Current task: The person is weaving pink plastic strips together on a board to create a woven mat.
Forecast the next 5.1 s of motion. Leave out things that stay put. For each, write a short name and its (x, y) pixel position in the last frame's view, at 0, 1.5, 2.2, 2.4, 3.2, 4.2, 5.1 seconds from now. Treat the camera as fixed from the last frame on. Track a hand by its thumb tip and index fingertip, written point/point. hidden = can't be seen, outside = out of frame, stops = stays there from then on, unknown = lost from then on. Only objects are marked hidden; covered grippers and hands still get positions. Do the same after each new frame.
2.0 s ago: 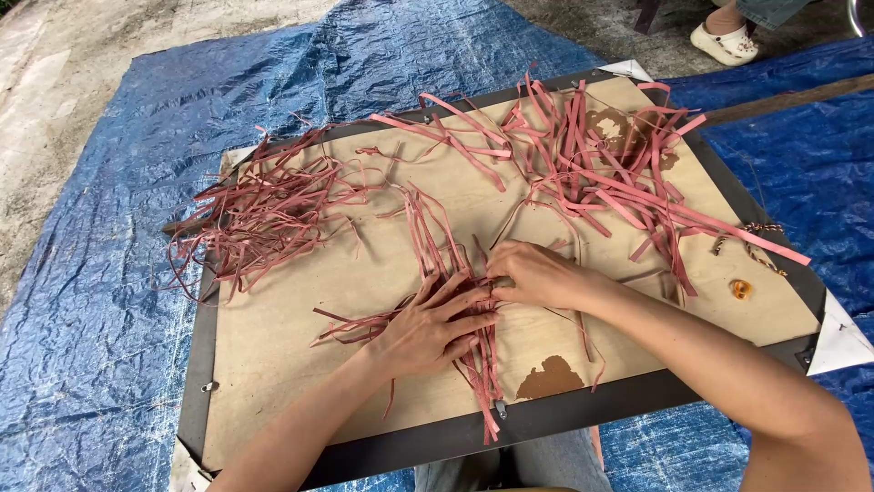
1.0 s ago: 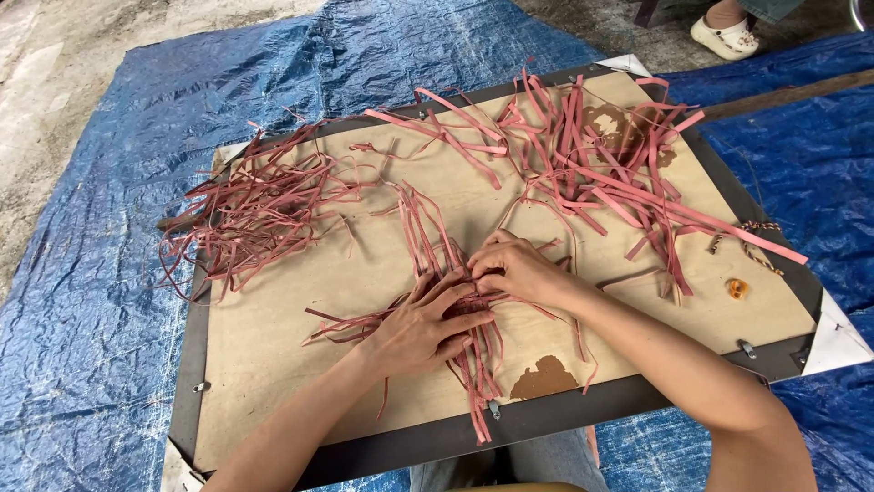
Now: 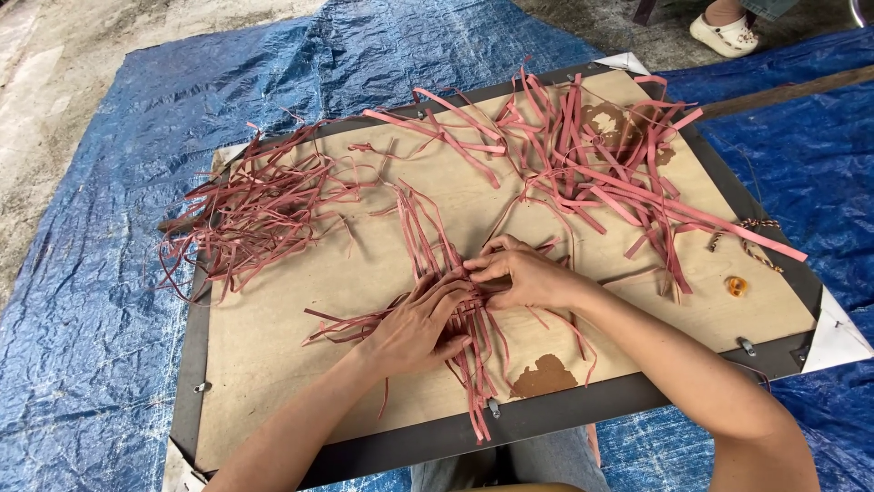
left hand: (469, 341)/(473, 296) (467, 336)/(487, 300) (467, 341)/(485, 301) (466, 340)/(484, 300) (467, 341)/(486, 302) (466, 339)/(490, 303) (469, 344)/(473, 294)
right hand: (492, 312)/(474, 283) (499, 301)/(495, 295) (507, 304)/(515, 312) (528, 297)/(534, 303) (534, 276)/(529, 275) (534, 285)/(529, 293) (497, 303)/(501, 307)

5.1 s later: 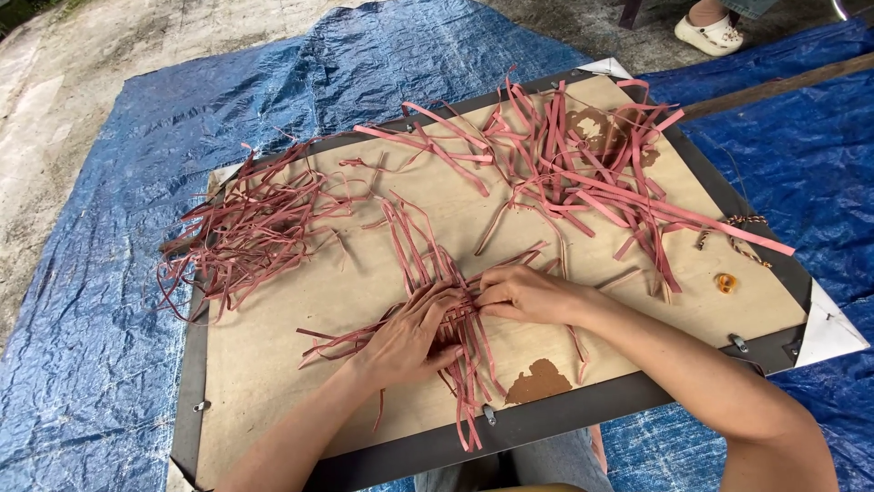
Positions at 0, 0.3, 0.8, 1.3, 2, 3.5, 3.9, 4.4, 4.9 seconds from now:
small woven mat of pink strips: (451, 306) (451, 306) (451, 305) (445, 307) (439, 308) (438, 307) stops
left hand: (461, 351)/(462, 302) (459, 348)/(466, 319) (458, 347)/(464, 323) (439, 328)/(453, 309) (414, 331)/(402, 333) (411, 330)/(410, 329) stops
right hand: (487, 310)/(491, 313) (476, 318)/(477, 307) (474, 318)/(472, 301) (473, 319)/(468, 303) (472, 318)/(468, 305) (470, 313)/(468, 304) (469, 308)/(471, 305) (468, 307)/(466, 304) (456, 317)/(448, 304)

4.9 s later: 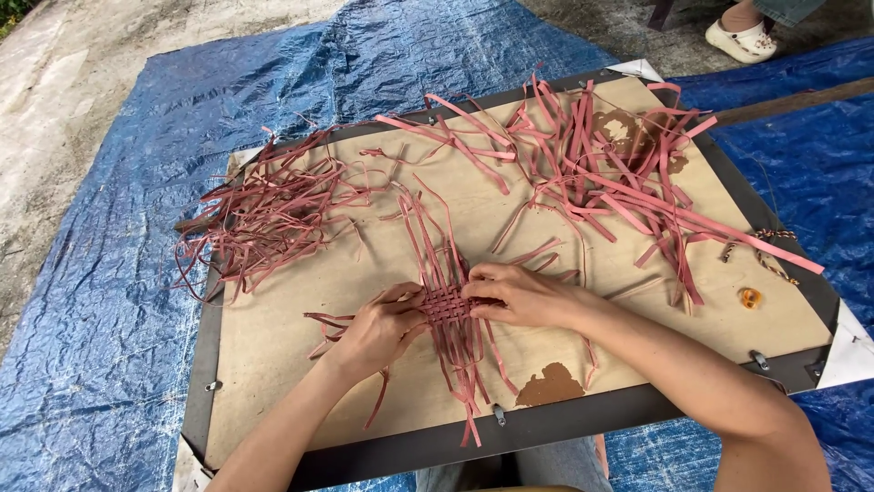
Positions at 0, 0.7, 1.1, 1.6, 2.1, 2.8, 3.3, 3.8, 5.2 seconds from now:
left hand: (424, 325)/(425, 324) (424, 325)/(424, 325) (424, 326)/(424, 325) (427, 327)/(426, 325) (428, 326)/(433, 319) (426, 335)/(446, 328) (426, 333)/(453, 325) stops
right hand: (472, 315)/(465, 302) (486, 312)/(453, 308) (495, 308)/(447, 323) (475, 312)/(451, 292) (472, 312)/(443, 295) (477, 316)/(447, 290) (476, 317)/(447, 289) (485, 316)/(465, 308) (479, 329)/(471, 289)

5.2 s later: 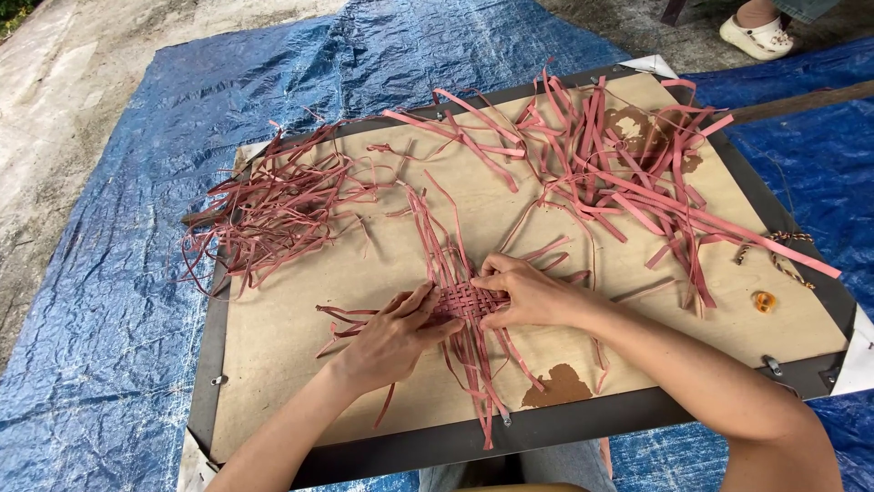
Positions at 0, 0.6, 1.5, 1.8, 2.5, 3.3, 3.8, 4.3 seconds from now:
left hand: (431, 338)/(462, 326) (430, 338)/(461, 323) (445, 340)/(443, 307) (443, 340)/(442, 309) (448, 340)/(448, 310) (445, 339)/(446, 297) (444, 337)/(447, 298) (447, 338)/(444, 308)
right hand: (485, 327)/(477, 286) (487, 325)/(470, 283) (490, 325)/(479, 287) (490, 322)/(479, 294) (486, 323)/(472, 295) (499, 316)/(489, 294) (498, 314)/(494, 300) (491, 315)/(487, 298)

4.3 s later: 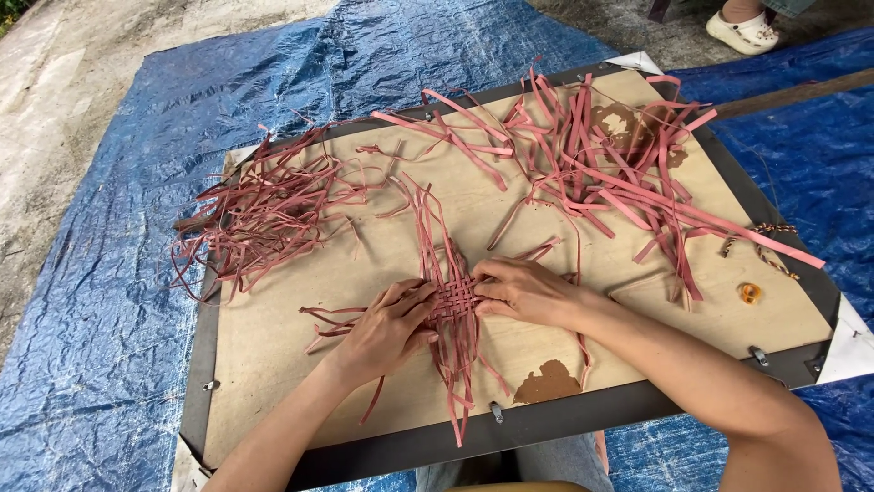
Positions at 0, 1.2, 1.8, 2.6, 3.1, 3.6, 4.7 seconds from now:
left hand: (438, 336)/(435, 307) (417, 325)/(414, 320) (429, 325)/(423, 322) (417, 325)/(414, 321) (416, 329)/(415, 320) (420, 329)/(415, 314) (410, 333)/(408, 307)

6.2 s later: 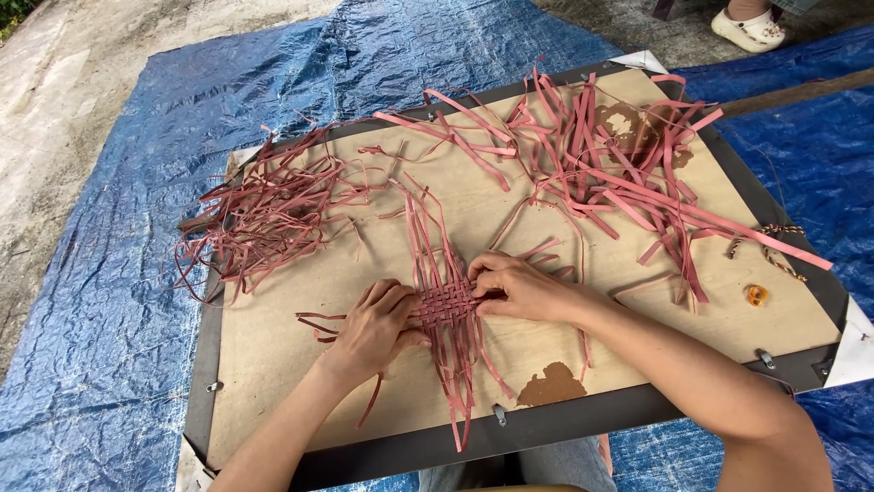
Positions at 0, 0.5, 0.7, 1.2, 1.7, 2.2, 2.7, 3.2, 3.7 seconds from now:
left hand: (429, 343)/(419, 302) (429, 342)/(426, 288) (432, 341)/(432, 289) (429, 340)/(428, 293) (431, 341)/(420, 303) (431, 341)/(420, 302) (419, 336)/(413, 329) (416, 331)/(409, 331) (416, 329)/(408, 334)
right hand: (480, 315)/(480, 300) (476, 314)/(452, 280) (477, 313)/(452, 285) (478, 314)/(457, 291) (477, 314)/(470, 290) (480, 315)/(473, 299) (481, 318)/(478, 306) (471, 314)/(478, 312) (469, 316)/(479, 313)

